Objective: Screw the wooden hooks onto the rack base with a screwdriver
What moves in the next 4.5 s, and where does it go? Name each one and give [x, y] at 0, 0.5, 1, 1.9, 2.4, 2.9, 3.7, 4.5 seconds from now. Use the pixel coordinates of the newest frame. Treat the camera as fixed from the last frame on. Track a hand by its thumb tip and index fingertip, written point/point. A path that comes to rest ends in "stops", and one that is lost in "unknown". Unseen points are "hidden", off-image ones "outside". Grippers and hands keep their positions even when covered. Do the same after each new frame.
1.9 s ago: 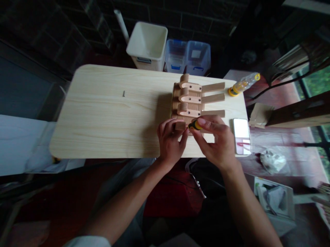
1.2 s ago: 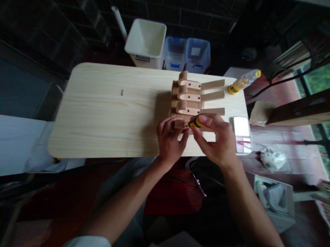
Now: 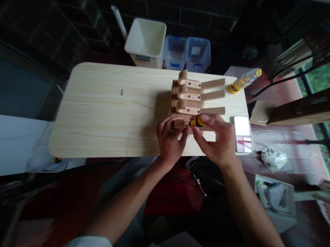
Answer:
right hand: [194, 131]/[197, 117] [193, 133]/[194, 119] [192, 129]/[196, 116] [192, 130]/[196, 118] [193, 132]/[190, 121] [192, 130]/[193, 119] [194, 131]/[196, 118] [195, 131]/[201, 116]

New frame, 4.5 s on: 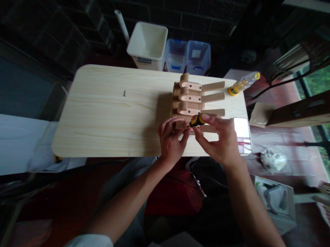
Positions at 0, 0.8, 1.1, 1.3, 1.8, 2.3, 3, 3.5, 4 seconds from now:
right hand: [196, 132]/[202, 117] [195, 132]/[195, 121] [194, 131]/[196, 119] [195, 130]/[201, 117] [196, 133]/[196, 121] [195, 134]/[197, 121] [196, 133]/[198, 119] [197, 131]/[199, 119] [195, 135]/[194, 124]

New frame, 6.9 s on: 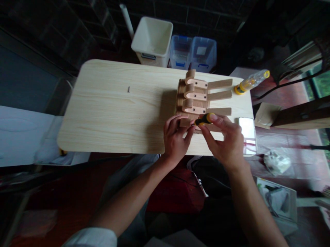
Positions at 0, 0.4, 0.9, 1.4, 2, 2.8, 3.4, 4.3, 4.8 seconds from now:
right hand: [201, 130]/[204, 117] [201, 131]/[209, 116] [202, 130]/[210, 115] [201, 131]/[204, 117] [201, 130]/[210, 114] [199, 129]/[203, 114] [202, 128]/[211, 114] [201, 128]/[208, 116] [201, 129]/[205, 117]

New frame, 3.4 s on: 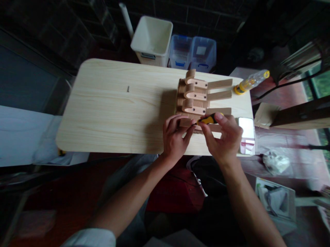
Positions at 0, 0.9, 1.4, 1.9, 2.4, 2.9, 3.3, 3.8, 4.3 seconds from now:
right hand: [202, 127]/[211, 114] [201, 128]/[208, 116] [201, 129]/[205, 116] [201, 131]/[208, 115] [201, 129]/[216, 114] [199, 130]/[204, 116] [199, 129]/[211, 113] [201, 129]/[209, 113] [202, 131]/[213, 113]

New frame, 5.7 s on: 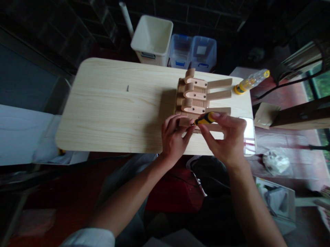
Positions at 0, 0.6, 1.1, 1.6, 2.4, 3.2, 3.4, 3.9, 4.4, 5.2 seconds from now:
right hand: [201, 130]/[216, 114] [201, 130]/[205, 118] [201, 128]/[206, 118] [201, 130]/[202, 117] [202, 130]/[208, 113] stops

